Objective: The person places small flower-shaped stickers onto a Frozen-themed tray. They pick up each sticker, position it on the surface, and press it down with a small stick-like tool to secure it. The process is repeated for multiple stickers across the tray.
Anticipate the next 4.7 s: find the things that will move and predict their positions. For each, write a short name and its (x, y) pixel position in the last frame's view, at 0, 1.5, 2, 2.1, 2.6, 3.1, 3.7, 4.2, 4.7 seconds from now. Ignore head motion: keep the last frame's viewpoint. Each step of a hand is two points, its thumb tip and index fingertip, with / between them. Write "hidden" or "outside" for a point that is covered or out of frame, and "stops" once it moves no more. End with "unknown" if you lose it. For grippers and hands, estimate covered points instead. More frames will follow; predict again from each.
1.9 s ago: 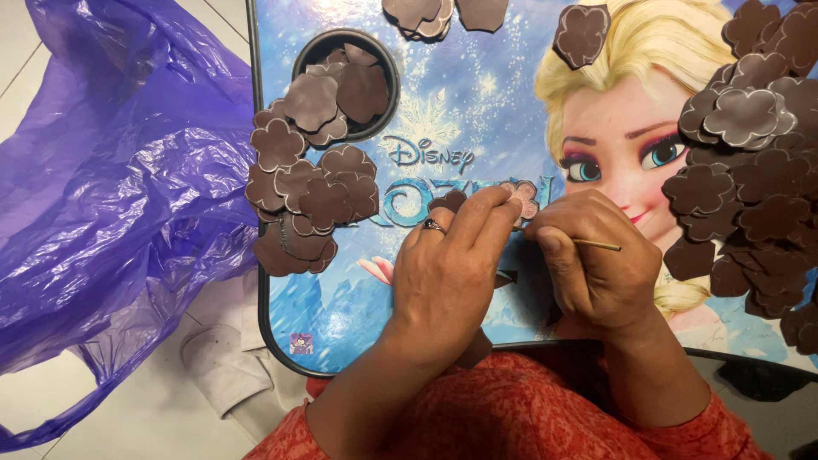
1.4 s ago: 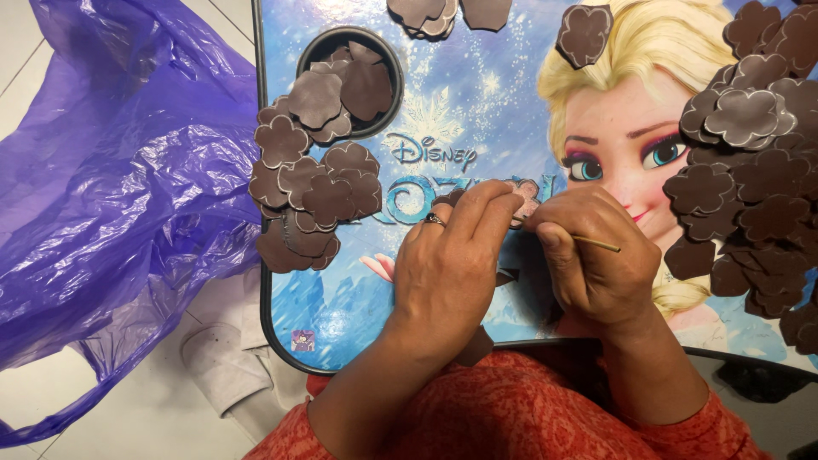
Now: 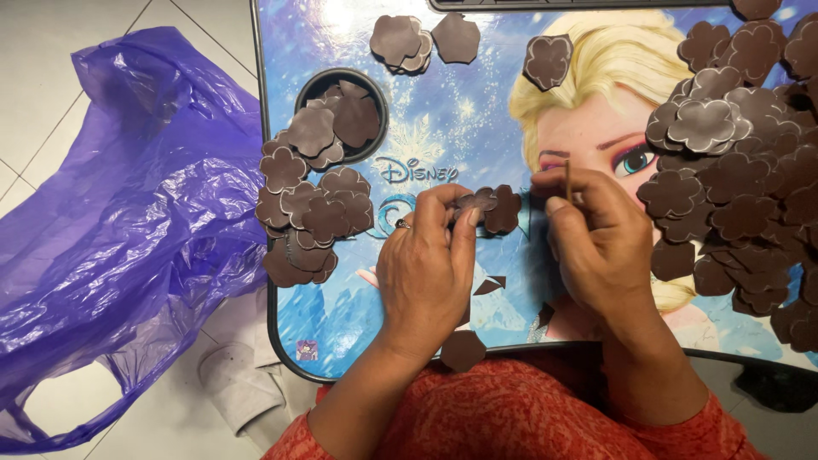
thin gold stick tool: (567, 183) (587, 164) (587, 176) (584, 181) (548, 206) (581, 215) (517, 345) (479, 274) (471, 213)
tan flower-shaped template: (476, 203) (425, 192) (413, 318) (405, 324) (413, 342) (410, 343) (378, 302) (374, 281) (381, 280)
brown flower cutout: (500, 210) (500, 210) (500, 210) (500, 210) (487, 202) (518, 212) hidden hidden hidden
brown hexagonal cutout: (463, 350) (463, 350) (463, 350) (463, 350) (463, 350) (463, 350) (465, 355) (439, 282) (427, 250)
brown pentagonal cutout: hidden (454, 310) (454, 310) (454, 310) (454, 310) (454, 310) (454, 310) (449, 314) (440, 281)
left hand: (474, 214)/(460, 197) (421, 207)/(413, 193) (405, 321)/(400, 308) (399, 325)/(396, 314) (407, 346)/(403, 333) (405, 347)/(404, 333) (372, 312)/(364, 295) (372, 288)/(364, 271) (380, 288)/(372, 269)
right hand: (556, 203)/(543, 183) (570, 184)/(546, 163) (552, 190)/(539, 177) (537, 190)/(534, 172) (512, 228)/(520, 185) (556, 236)/(567, 216) (504, 379)/(492, 326) (456, 304)/(462, 250) (460, 248)/(460, 200)

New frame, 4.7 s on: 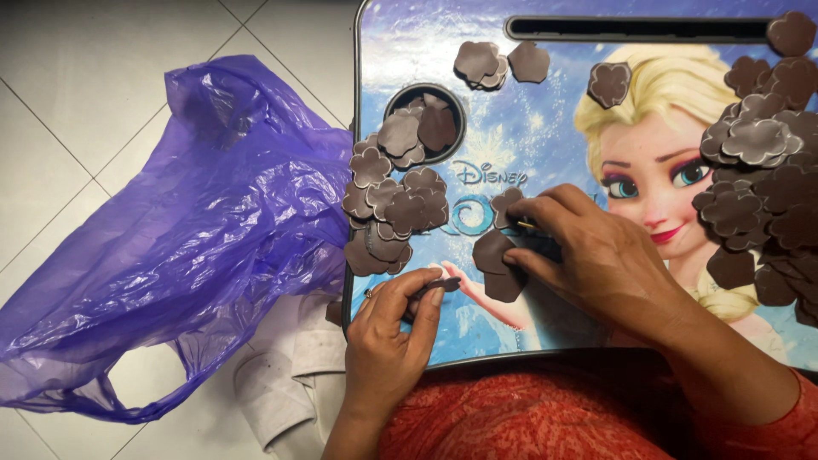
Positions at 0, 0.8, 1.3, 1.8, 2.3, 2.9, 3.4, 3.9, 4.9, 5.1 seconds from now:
thin gold stick tool: (525, 226) (591, 249) (628, 262) (606, 268) (618, 267) (649, 259) (673, 264) (686, 229) (629, 230) (632, 227)
tan flower-shaped template: (438, 285) (513, 257) (574, 269) (560, 276) (567, 281) (590, 274) (604, 283) (605, 239) (579, 236) (582, 234)
brown hexagonal cutout: (493, 252) hidden hidden (461, 246) stops
brown pentagonal cutout: (505, 281) hidden hidden (468, 275) stops
brown scalloped cutout: (477, 60) (477, 60) (477, 60) (440, 64) (431, 55) (498, 138) (575, 255) (578, 259) hidden hidden
brown cutout with white outline: (610, 83) (610, 83) (610, 83) (610, 83) (610, 83) (610, 83) (610, 83) (610, 83) (610, 83) (616, 109)
left hand: (437, 293)/(430, 274) (505, 268)/(494, 250) (551, 218)/(546, 200) (429, 54)/(402, 30) (432, 64)/(410, 46) (464, 115)/(507, 112) (527, 272)/(527, 218) (565, 283)/(565, 230) (584, 99)/(589, 57) (594, 110)/(597, 89)
right hand: (514, 258)/(515, 214) (527, 273)/(517, 244) (589, 267)/(575, 265) (572, 275)/(557, 278) (580, 277)/(564, 277) (602, 267)/(590, 271) (626, 278)/(609, 277) (631, 237)/(623, 219) (593, 231)/(589, 208) (597, 230)/(590, 210)

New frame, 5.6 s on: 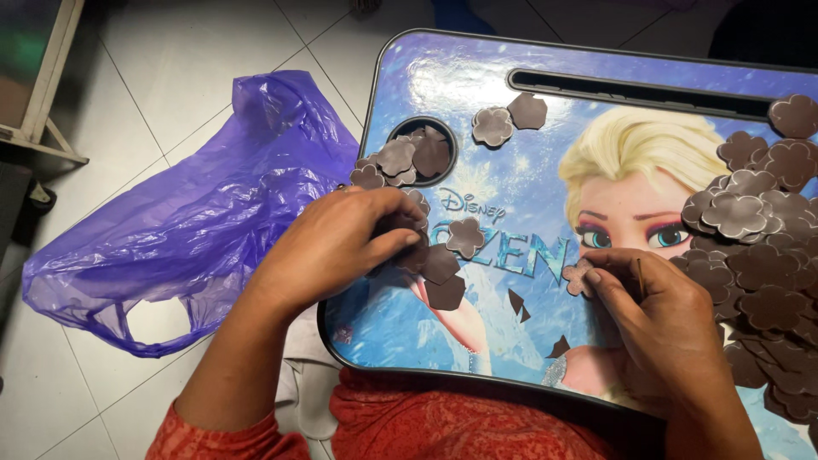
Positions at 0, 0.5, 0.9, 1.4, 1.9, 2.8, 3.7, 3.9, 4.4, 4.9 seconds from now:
thin gold stick tool: (638, 277) (642, 277) (630, 282) (679, 279) (686, 257) (628, 278) (665, 263) (726, 242) (703, 238) (660, 245)
tan flower-shaped template: (579, 277) (578, 276) (574, 278) (605, 266) (605, 243) (576, 243) (584, 259) (624, 235) (615, 236) (581, 241)
brown scalloped cutout: (492, 125) (497, 126) (488, 123) (561, 269) (576, 233) (571, 237) (579, 233) (581, 224) (585, 238) (578, 240)
left hand: (414, 234)/(413, 212) (493, 134)/(489, 104) (482, 123)/(483, 83) (534, 303)/(539, 276) (553, 254)/(560, 215) (551, 260)/(559, 221) (553, 264)/(560, 221) (557, 256)/(556, 209) (556, 246)/(582, 209) (564, 266)/(562, 219)
right hand: (594, 275)/(594, 257) (595, 274)/(589, 258) (587, 275)/(590, 257) (627, 265)/(629, 258) (635, 249)/(638, 237) (604, 278)/(596, 245) (615, 257)/(619, 242) (658, 237)/(663, 224) (646, 233)/(642, 223) (610, 240)/(603, 231)

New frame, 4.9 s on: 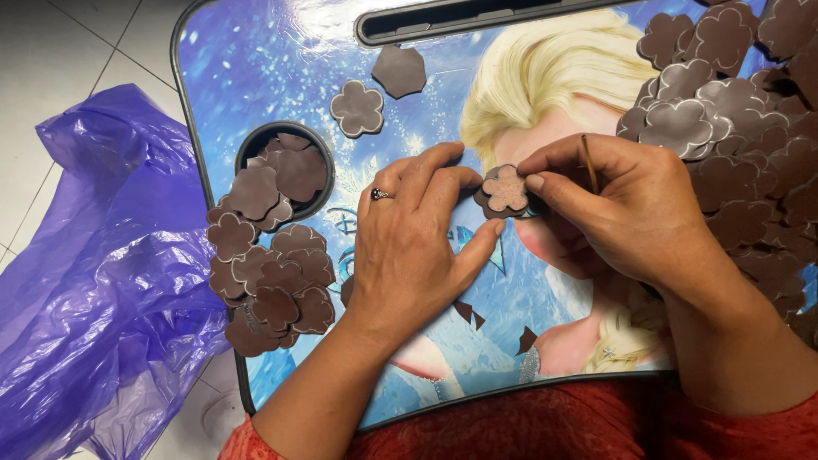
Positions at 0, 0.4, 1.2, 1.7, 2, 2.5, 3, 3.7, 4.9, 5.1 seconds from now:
thin gold stick tool: (589, 166) (573, 181) (570, 186) (567, 187) (600, 172) (561, 182) (563, 183) (642, 187) (567, 200) (567, 188)
left hand: (495, 227)/(475, 177) (494, 229)/(476, 181) (485, 218)/(474, 186) (481, 212)/(473, 187) (486, 214)/(474, 187) (481, 214)/(471, 190) (484, 214)/(471, 190) (508, 249)/(504, 195) (503, 248)/(502, 205) (500, 244)/(507, 190)
right hand: (536, 178)/(526, 168) (533, 188)/(525, 170) (531, 192)/(524, 169) (529, 190)/(525, 167) (555, 172)/(550, 153) (533, 199)/(527, 176) (535, 198)/(530, 176) (625, 164)/(581, 166) (539, 181)/(535, 185) (548, 171)/(545, 179)

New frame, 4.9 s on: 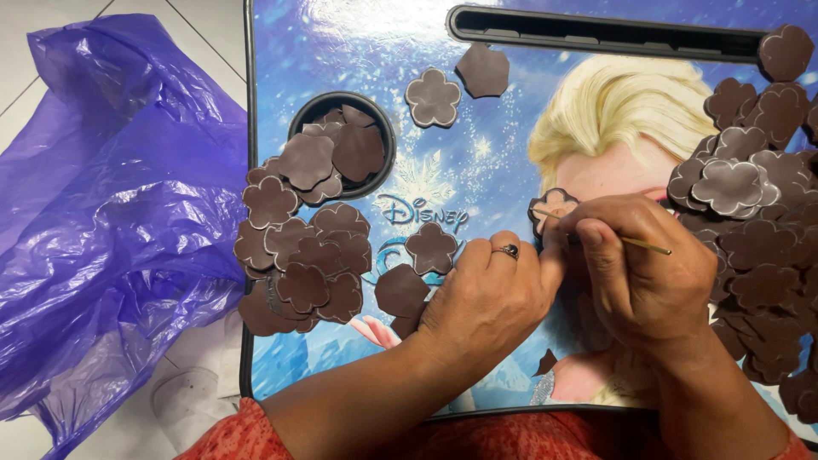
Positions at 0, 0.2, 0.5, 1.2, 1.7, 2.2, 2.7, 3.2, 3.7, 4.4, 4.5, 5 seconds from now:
thin gold stick tool: (608, 235) (611, 225) (619, 223) (638, 215) (632, 213) (633, 217) (630, 218) (631, 222) (620, 236) (611, 247) (610, 248) (600, 253)
left hand: (526, 270)/(534, 228) (525, 265)/(544, 214) (524, 265)/(547, 209) (521, 271)/(547, 208) (522, 267)/(551, 208) (522, 267)/(554, 206) (516, 263)/(551, 205) (526, 265)/(556, 206) (534, 269)/(553, 208) (511, 255)/(557, 208) (515, 249)/(558, 209) (517, 242)/(554, 211)
right hand: (584, 212)/(577, 215) (597, 204)/(589, 211) (603, 201)/(595, 211) (630, 194)/(611, 203) (617, 189)/(606, 200) (618, 197)/(606, 204) (614, 202)/(604, 209) (611, 202)/(605, 212) (597, 219)/(598, 223) (586, 233)/(587, 231) (584, 233)/(585, 231) (574, 240)/(575, 238)

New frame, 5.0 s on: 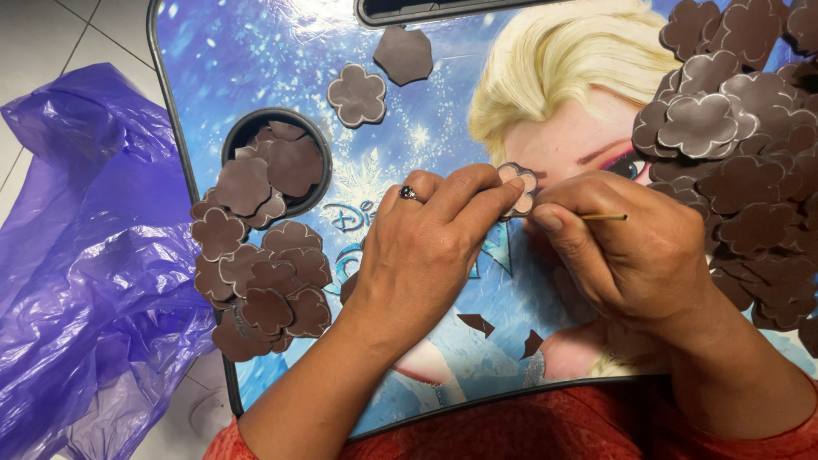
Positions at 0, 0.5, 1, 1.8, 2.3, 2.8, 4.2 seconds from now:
thin gold stick tool: (573, 216) (620, 214) (576, 218) (569, 223) (573, 221) (662, 177) (532, 200)
tan flower-shaped template: (513, 188) (515, 187) (519, 182) (522, 182) (522, 183) (511, 184) (443, 212)
brown scalloped cutout: (513, 189) (513, 189) (513, 189) (513, 189) (513, 189) (509, 186) (500, 209)
left hand: (486, 219)/(517, 181) (486, 228)/(505, 198) (495, 261)/(505, 205) (490, 263)/(486, 258) (493, 262)/(499, 217) (506, 208)/(485, 157) (423, 231)/(409, 202)
right hand: (544, 208)/(545, 205) (591, 191)/(581, 198) (541, 199)/(544, 203) (532, 209)/(540, 212) (542, 201)/(546, 208) (665, 152)/(620, 170) (509, 232)/(510, 183)

